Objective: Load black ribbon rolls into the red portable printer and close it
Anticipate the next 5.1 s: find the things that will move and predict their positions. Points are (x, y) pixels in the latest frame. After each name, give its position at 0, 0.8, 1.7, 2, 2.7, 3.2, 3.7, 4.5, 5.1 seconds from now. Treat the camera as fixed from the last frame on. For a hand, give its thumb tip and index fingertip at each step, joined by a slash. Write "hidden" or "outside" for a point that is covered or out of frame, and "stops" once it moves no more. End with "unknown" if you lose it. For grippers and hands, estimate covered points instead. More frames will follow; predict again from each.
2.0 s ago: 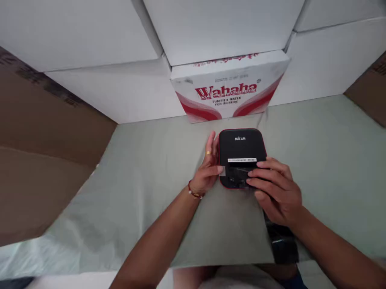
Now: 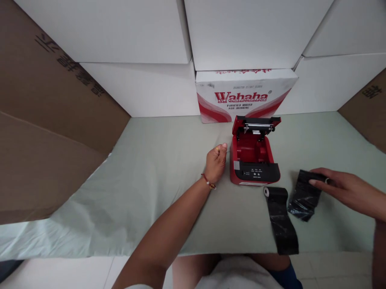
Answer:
black ribbon roll: (306, 191) hidden (322, 188) stops
black ribbon roll: (280, 215) (306, 209) (251, 154) stops
left hand: (228, 143)/(222, 157) (235, 150)/(217, 160) (230, 155)/(227, 164) (261, 189)/(270, 184) (259, 190)/(268, 184) (230, 160)/(238, 144) (236, 161)/(225, 136) (240, 162)/(227, 133) (226, 153)/(219, 157)
right hand: (310, 180)/(306, 177) (304, 186)/(295, 171) (251, 146)/(245, 138) (256, 146)/(249, 144) (278, 150)/(266, 142) (274, 163)/(266, 155) (270, 179)/(260, 168) (273, 181)/(261, 176) (257, 150)/(251, 151)

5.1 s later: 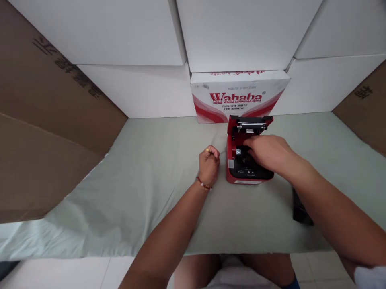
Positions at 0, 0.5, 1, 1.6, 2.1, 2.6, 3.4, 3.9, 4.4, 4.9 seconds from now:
black ribbon roll: (300, 209) (300, 209) (300, 209) (303, 190) (295, 178) (245, 152) (247, 155) stops
black ribbon roll: (246, 156) (247, 151) (283, 208) (281, 216) stops
left hand: (221, 153)/(215, 157) (211, 137)/(220, 137) (208, 139)/(221, 137) (209, 135)/(221, 145) (209, 149)/(220, 151) (254, 183)/(262, 173) (253, 185)/(263, 177) (253, 185)/(257, 169) (227, 156)/(230, 148) (232, 162)/(223, 131)
right hand: (252, 150)/(246, 150) (248, 153)/(243, 147) (281, 202)/(270, 193) (299, 178)/(297, 173) (277, 169)/(267, 158) (245, 149)/(239, 142) (276, 132)/(265, 126) (268, 164)/(258, 158) (269, 163)/(258, 158) (264, 183)/(253, 176)

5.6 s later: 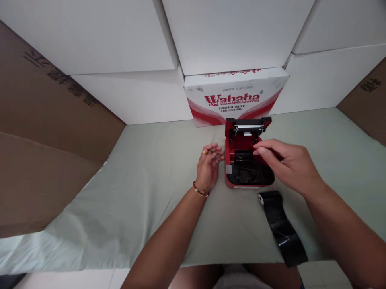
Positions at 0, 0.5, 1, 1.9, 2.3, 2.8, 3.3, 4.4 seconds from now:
black ribbon roll: (245, 159) (241, 158) (310, 171) (299, 196) (294, 209) stops
black ribbon roll: (280, 223) (280, 223) (280, 223) (299, 220) (248, 156) (244, 158) (245, 160) hidden
left hand: (218, 154)/(216, 146) (221, 166)/(218, 167) (221, 165)/(219, 166) (222, 163)/(220, 166) (236, 183)/(241, 171) (252, 190)/(260, 180) (251, 190)/(259, 179) (230, 167)/(216, 142)
right hand: (259, 150)/(250, 150) (246, 154)/(243, 152) (321, 168)/(313, 155) (293, 201)/(275, 186) (249, 150)/(245, 145) (247, 144)/(241, 143) (274, 129)/(259, 130) (270, 182)/(257, 177)

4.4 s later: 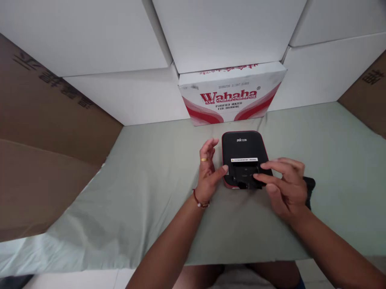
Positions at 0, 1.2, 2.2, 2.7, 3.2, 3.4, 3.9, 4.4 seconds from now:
black ribbon roll: (309, 189) (309, 189) (309, 189) (301, 199) (264, 175) (248, 165) (241, 157) (242, 156)
black ribbon roll: hidden (241, 156) (281, 217) (274, 221) stops
left hand: (228, 167)/(213, 141) (216, 157)/(212, 155) (218, 156)/(201, 166) (146, 237)/(148, 262) (168, 233)/(170, 245) (177, 235)/(180, 239) (244, 193)/(246, 170) (255, 197)/(260, 180)
right hand: (268, 181)/(255, 176) (247, 149)/(244, 152) (279, 196)/(270, 187) (297, 182)/(291, 173) unknown

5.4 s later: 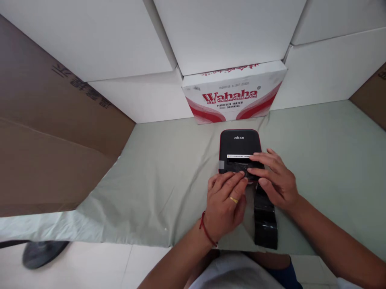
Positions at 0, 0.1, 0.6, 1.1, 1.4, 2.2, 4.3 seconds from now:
black ribbon roll: (238, 154) (238, 154) (238, 154) (238, 154) (238, 154) (297, 167) (292, 172)
left hand: (241, 191)/(250, 180) (229, 182)/(237, 174) (225, 160)/(218, 131) (225, 158)/(214, 132) (217, 152)/(218, 138) (205, 139)/(205, 158) (239, 183)/(231, 159)
right hand: (259, 176)/(247, 170) (262, 178)/(249, 175) (260, 179)/(247, 174) (257, 180)/(247, 174) (245, 147)/(241, 155) (293, 148)/(288, 143) (276, 107)/(271, 100)

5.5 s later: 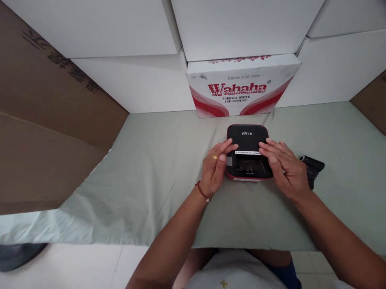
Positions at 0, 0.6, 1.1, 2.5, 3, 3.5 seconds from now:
black ribbon roll: (312, 169) (312, 169) (312, 169) (312, 169) (304, 171) hidden
black ribbon roll: (243, 149) (243, 149) (243, 149) (282, 199) (273, 213) (273, 213)
left hand: (223, 155)/(232, 141) (231, 163)/(214, 128) (231, 162)/(221, 130) (217, 157)/(217, 158) (216, 151)/(217, 148) (215, 149)/(216, 148)
right hand: (269, 158)/(255, 151) (269, 184)/(254, 176) (263, 182)/(252, 177) (271, 186)/(272, 176) (308, 160)/(309, 159) unknown

